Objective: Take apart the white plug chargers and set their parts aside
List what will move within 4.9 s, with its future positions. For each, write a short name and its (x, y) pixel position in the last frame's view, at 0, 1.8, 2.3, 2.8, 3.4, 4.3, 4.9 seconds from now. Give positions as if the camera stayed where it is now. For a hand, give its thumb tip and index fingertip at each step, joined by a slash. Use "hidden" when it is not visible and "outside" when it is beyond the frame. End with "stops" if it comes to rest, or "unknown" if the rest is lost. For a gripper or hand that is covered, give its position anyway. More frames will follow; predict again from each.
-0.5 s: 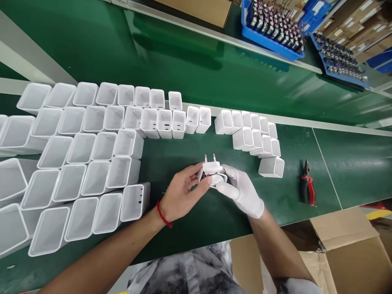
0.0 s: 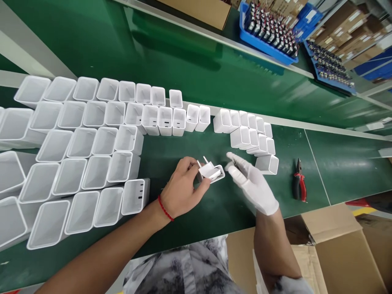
white plug charger: (212, 172) (218, 178) (219, 178) (216, 178) (218, 179) (212, 173) (237, 165)
black tweezers: hidden hidden (229, 184) (229, 176) (229, 170) (226, 182) (238, 200)
left hand: (215, 178)/(216, 175) (217, 181)/(217, 190) (217, 182)/(218, 189) (217, 182)/(220, 187) (217, 182)/(220, 185) (219, 182)/(224, 175) (215, 174)/(221, 171)

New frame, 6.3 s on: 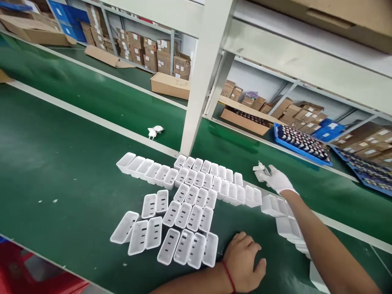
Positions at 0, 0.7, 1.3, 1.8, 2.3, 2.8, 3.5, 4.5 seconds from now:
white plug charger: (278, 173) (347, 208) stops
white charger shell: (241, 195) (241, 195) (252, 218) (259, 237) (262, 247) (269, 250) (270, 260) (268, 260)
circuit board with white plug cap: (156, 131) (156, 131) (156, 131) (156, 131) (156, 131) (156, 131) (156, 131) (234, 165)
black tweezers: (265, 182) (260, 240) (265, 240) (292, 247) hidden hidden hidden hidden
left hand: (274, 268)/(273, 257) (260, 234)/(265, 215) (268, 246)/(270, 230) (279, 261)/(271, 223) (277, 269)/(275, 238) (283, 271)/(285, 245) (277, 283)/(296, 254) (281, 287)/(278, 241)

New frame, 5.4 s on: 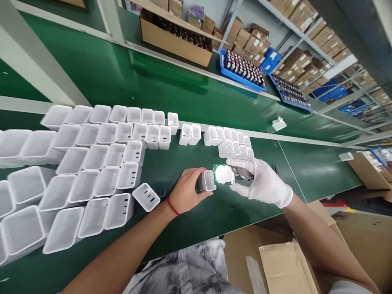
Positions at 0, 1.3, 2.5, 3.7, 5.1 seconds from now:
circuit board with white plug cap: (225, 174) (218, 174) (220, 177) (218, 177) (214, 172)
black tweezers: (243, 174) (219, 197) (224, 204) (226, 203) (211, 196)
right hand: (242, 187)/(235, 166) (238, 186)/(231, 180) (240, 190)/(229, 184) (241, 191)/(232, 184) (232, 179)/(224, 176)

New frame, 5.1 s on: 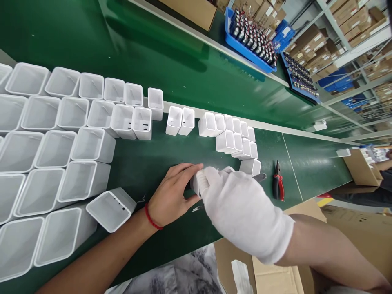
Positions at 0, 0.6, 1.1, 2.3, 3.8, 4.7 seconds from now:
white charger shell: (198, 183) (202, 185) (188, 174) (198, 176) (196, 181) (210, 172)
circuit board with white plug cap: (203, 182) (209, 180) (188, 168) (192, 170) (194, 172) (215, 150)
black tweezers: (199, 207) hidden hidden hidden (212, 173) (228, 184)
left hand: (207, 192)/(214, 170) (214, 194)/(211, 172) (211, 192)/(202, 157) (200, 179)/(204, 171) (200, 179)/(205, 176) (191, 175)/(200, 161)
right hand: (228, 186)/(218, 179) (219, 196)/(213, 175) (205, 184)/(200, 166) (221, 171)/(216, 163) (206, 180)/(211, 171) (231, 169)/(225, 169)

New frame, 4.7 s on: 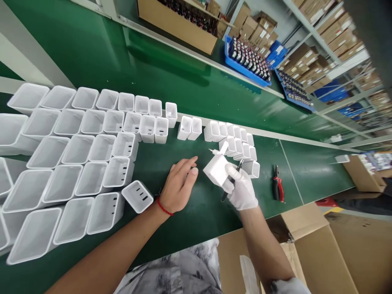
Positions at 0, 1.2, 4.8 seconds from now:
white charger shell: (217, 170) (214, 178) (213, 181)
circuit board with white plug cap: (221, 151) (212, 171) (209, 176)
black tweezers: (232, 180) hidden (269, 174)
left hand: (202, 171)/(208, 161) (213, 179)/(213, 168) (212, 182)/(213, 181)

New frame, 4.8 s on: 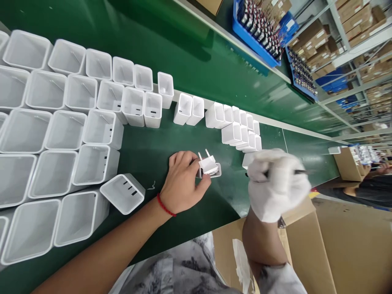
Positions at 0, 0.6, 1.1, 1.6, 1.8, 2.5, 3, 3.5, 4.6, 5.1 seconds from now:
white charger shell: (212, 170) (232, 151) (235, 153) (225, 129) (224, 90) (217, 80) stops
white charger shell: (123, 194) (123, 194) (123, 194) (123, 194) (123, 194) (123, 194) (123, 194) (123, 194) (194, 171) (199, 176)
circuit board with white plug cap: (208, 165) (219, 148) (229, 133) (228, 107) (227, 65) (213, 66) stops
black tweezers: (294, 172) (250, 176) (234, 188) (256, 120) (241, 58) (222, 65) (247, 114) (262, 143) (262, 151) hidden
left hand: (214, 175)/(215, 173) (206, 164)/(212, 152) (209, 166)/(214, 158) (211, 167)/(215, 164) (212, 168)/(216, 166) (208, 167)/(215, 173) (213, 167)/(213, 168) (221, 200)/(225, 191) (211, 186)/(210, 159) (206, 187)/(211, 165)
right hand: (280, 158)/(264, 172) (265, 155)/(254, 157) (262, 149)/(247, 151) (247, 121)/(246, 99) (242, 73)/(253, 44) (233, 74)/(239, 63) (270, 170)/(263, 159) (267, 151)/(265, 145) (284, 142)/(285, 136) (207, 78)/(217, 61)

